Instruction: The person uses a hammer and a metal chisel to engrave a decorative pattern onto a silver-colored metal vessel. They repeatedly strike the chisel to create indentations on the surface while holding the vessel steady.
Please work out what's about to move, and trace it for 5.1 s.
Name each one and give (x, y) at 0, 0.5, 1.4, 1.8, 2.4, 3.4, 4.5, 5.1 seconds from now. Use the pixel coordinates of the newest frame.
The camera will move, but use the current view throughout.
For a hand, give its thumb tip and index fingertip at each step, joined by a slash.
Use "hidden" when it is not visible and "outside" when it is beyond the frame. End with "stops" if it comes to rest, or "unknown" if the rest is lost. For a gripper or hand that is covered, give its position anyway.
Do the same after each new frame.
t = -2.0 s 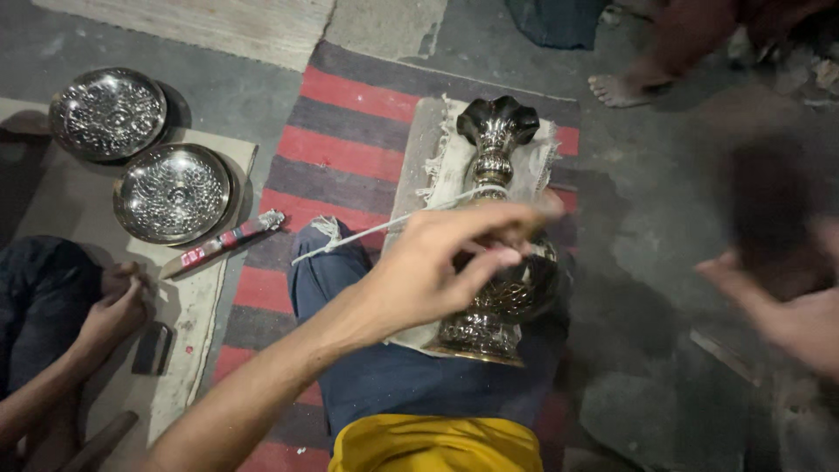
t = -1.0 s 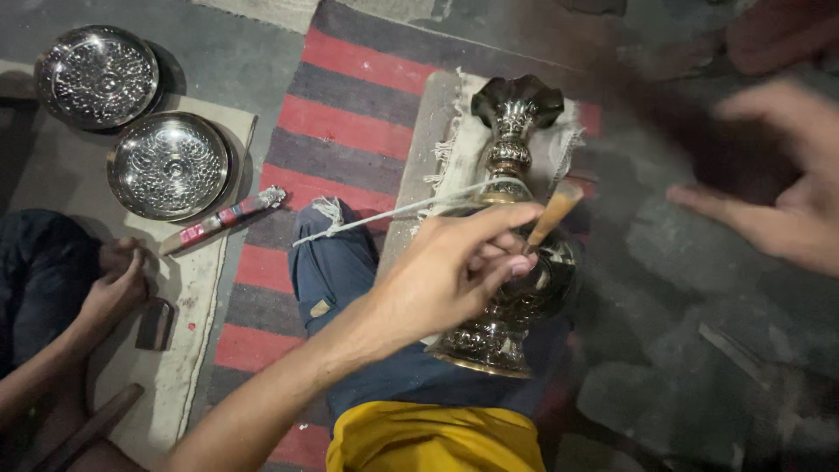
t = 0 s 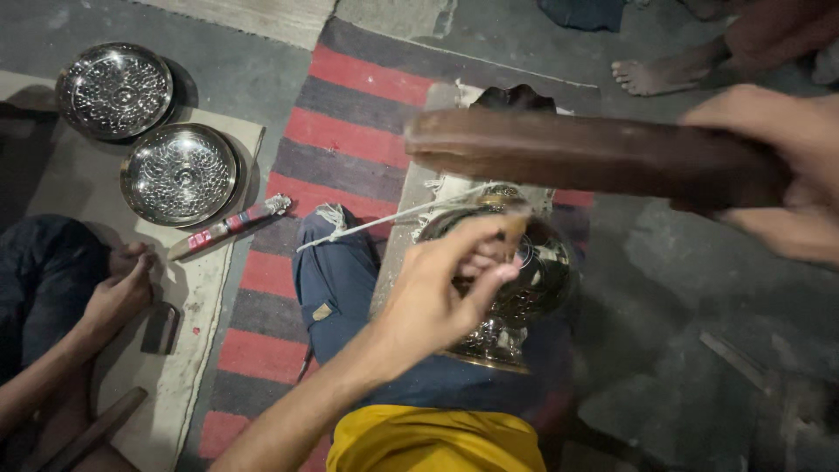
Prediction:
small chisel with wooden handle: (513, 236) (524, 217) (582, 259) (433, 154) (364, 170) (476, 186) (558, 217) (592, 299)
dark wooden mallet stick: (590, 155) (739, 78) (794, 200) (729, 277) (676, 296) (667, 279) (662, 189) (708, 338)
left hand: (512, 272)/(511, 222) (512, 267)/(517, 212) (530, 280)/(574, 249) (472, 184)/(449, 130) (402, 182)/(368, 157) (482, 249)/(486, 183) (520, 267)/(554, 216) (528, 299)/(592, 289)
right hand: (681, 205)/(677, 130) (691, 210)/(676, 145) (712, 285)/(711, 241) (638, 318)/(649, 297) (579, 333)/(586, 321) (600, 327)/(609, 322) (647, 225)/(656, 200) (673, 347)/(686, 339)

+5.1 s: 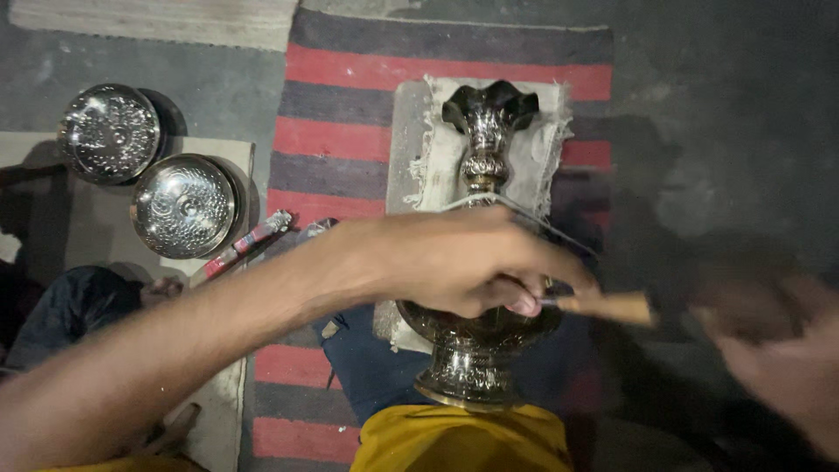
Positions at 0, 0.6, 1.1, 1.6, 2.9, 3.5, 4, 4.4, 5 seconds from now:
small chisel with wooden handle: (596, 307) (584, 262) (480, 244) (536, 223) (609, 349) (614, 369) (574, 273) (596, 292) (461, 256)
dark wooden mallet stick: (754, 304) (736, 268) (590, 141) (674, 75) (780, 371) (726, 417) (790, 279) (825, 250) (518, 135)
left hand: (528, 310)/(595, 297) (525, 286)/(586, 255) (497, 286)/(484, 237) (513, 275)/(530, 218) (545, 341)/(613, 343) (541, 341)/(611, 361) (524, 299)/(563, 277) (532, 303)/(591, 286) (489, 294)/(473, 255)
right hand: (713, 316)/(728, 306) (690, 277)/(713, 267) (697, 174)/(677, 124) (670, 195)/(685, 165) (689, 341)/(710, 338) (698, 377)/(716, 389) (760, 292)/(781, 276) (739, 292)/(749, 281) (686, 202)/(648, 150)

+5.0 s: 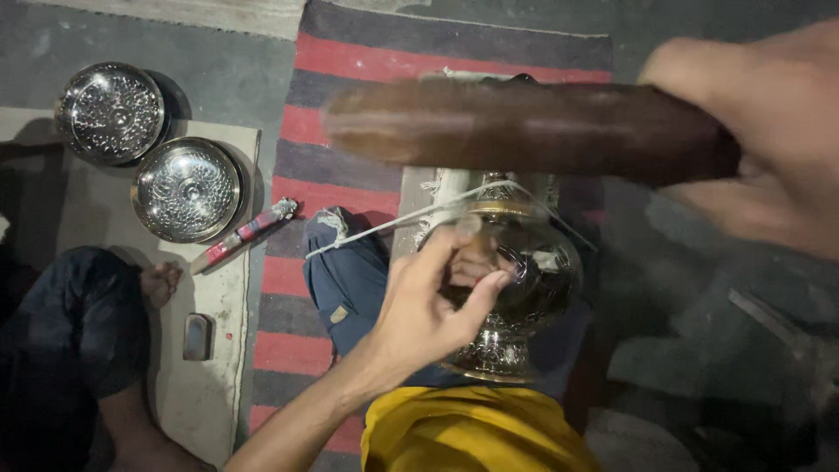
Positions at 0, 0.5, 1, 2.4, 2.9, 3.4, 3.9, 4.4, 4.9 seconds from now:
small chisel with wooden handle: (475, 241) (446, 271) (574, 229) (608, 304) (612, 354) (604, 387) (625, 332) (625, 344) (605, 327)
dark wooden mallet stick: (531, 128) (581, 187) (799, 201) (723, 328) (724, 415) (764, 468) (813, 378) (821, 425) (818, 407)
left hand: (500, 278)/(487, 241) (490, 275)/(480, 244) (533, 278)/(561, 227) (557, 315)/(614, 299) (532, 317)/(606, 342) (543, 336)/(599, 374) (548, 306)/(602, 329) (550, 318)/(605, 336) (542, 320)/(589, 325)
right hand: (687, 195)/(654, 146) (704, 178)/(689, 153) (704, 231)/(718, 232) (716, 337)/(732, 335) (666, 364)/(704, 379) (687, 384)/(716, 400) (742, 364)/(759, 368) (751, 383)/(771, 388) (744, 382)/(767, 387)

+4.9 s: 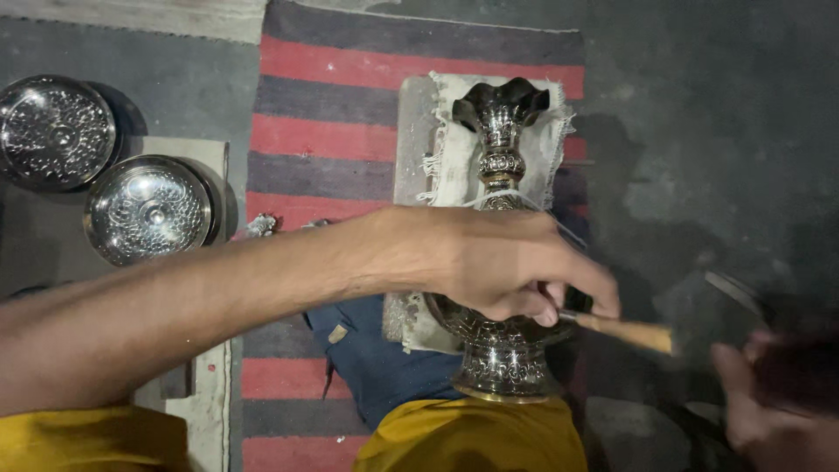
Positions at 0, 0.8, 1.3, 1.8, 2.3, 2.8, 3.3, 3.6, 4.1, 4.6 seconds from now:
small chisel with wooden handle: (616, 329) (644, 257) (612, 246) (614, 258) (628, 290) (637, 337) (631, 371) (620, 376) (606, 391) (596, 406)
dark wooden mallet stick: (797, 378) (806, 297) (793, 259) (779, 198) (794, 272) (784, 377) (768, 405) (740, 434) (758, 454) outside
left hand: (552, 326)/(599, 328) (569, 290)/(643, 246) (542, 283)/(598, 232) (537, 289)/(600, 248) (557, 307)/(620, 278) (547, 318)/(621, 328) (545, 337)/(627, 361) (549, 341)/(628, 368) (544, 351)/(609, 383) (538, 351)/(595, 389)
right hand: (729, 360)/(749, 363) (728, 351)/(728, 346) (704, 270)/(710, 263) (691, 264)/(705, 246) (709, 306)/(722, 303) (704, 354)/(725, 353) (670, 373)/(691, 374) (683, 378)/(697, 377) (693, 381)/(704, 371) (703, 383)/(723, 391)

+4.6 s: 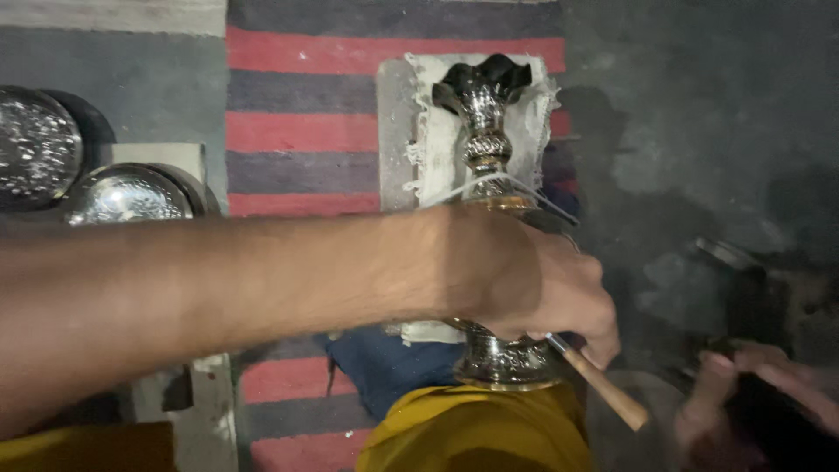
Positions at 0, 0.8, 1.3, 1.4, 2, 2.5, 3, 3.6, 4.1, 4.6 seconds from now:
small chisel with wooden handle: (598, 382) (597, 256) (340, 198) (353, 175) (637, 329) (631, 395) (628, 387) (640, 320) (604, 254) (608, 262)
dark wooden mallet stick: (773, 426) (734, 303) (678, 247) (680, 240) (705, 330) (699, 432) (713, 427) (742, 363) (685, 228) (759, 242)
left hand: (537, 332)/(596, 365) (534, 243)/(577, 228) (385, 201)/(353, 175) (409, 202)/(385, 165) (564, 320)/(634, 328) (571, 353)/(629, 390) (576, 349)/(623, 377) (562, 299)/(633, 315) (546, 275)/(588, 245) (541, 275)/(587, 256)
right hand: (699, 347)/(719, 353) (624, 297)/(623, 290) (584, 298)/(589, 283) (586, 297)/(594, 280) (616, 347)/(619, 336) (657, 363)/(667, 360) (676, 364)/(687, 362) (681, 356)/(699, 333) (690, 226)/(701, 237) (695, 230)/(699, 244)

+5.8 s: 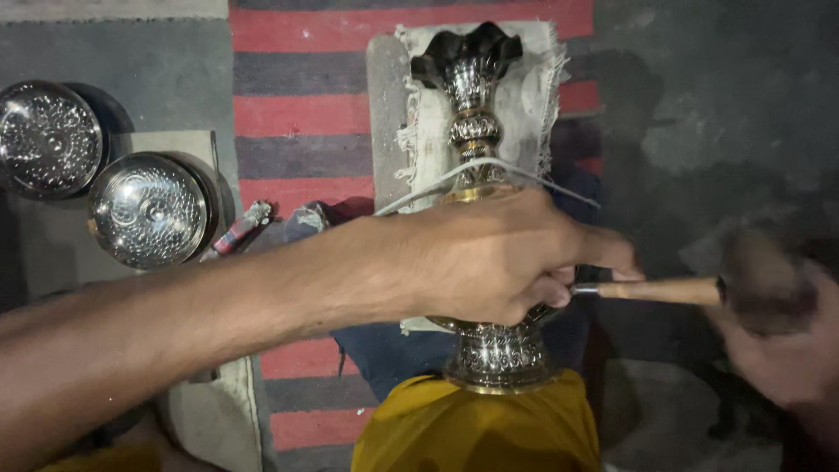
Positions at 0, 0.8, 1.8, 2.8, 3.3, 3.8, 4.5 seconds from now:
small chisel with wooden handle: (649, 290) (642, 362) (614, 391) (517, 205) (506, 248) (562, 219) (611, 242)
dark wooden mallet stick: (764, 278) (780, 401) (787, 449) (647, 200) (596, 109) outside (706, 172)
left hand: (562, 299)/(635, 278) (559, 322)/(653, 347) (545, 323)/(611, 367) (514, 257)/(507, 195) (523, 265)/(488, 218) (534, 273)/(553, 215) (544, 266)/(592, 226)
right hand: (752, 286)/(742, 286) (713, 353)/(748, 356) (722, 355)/(750, 349) (687, 75)/(693, 57) (693, 69)/(702, 51) (710, 89)/(725, 72) (711, 213)/(734, 196)

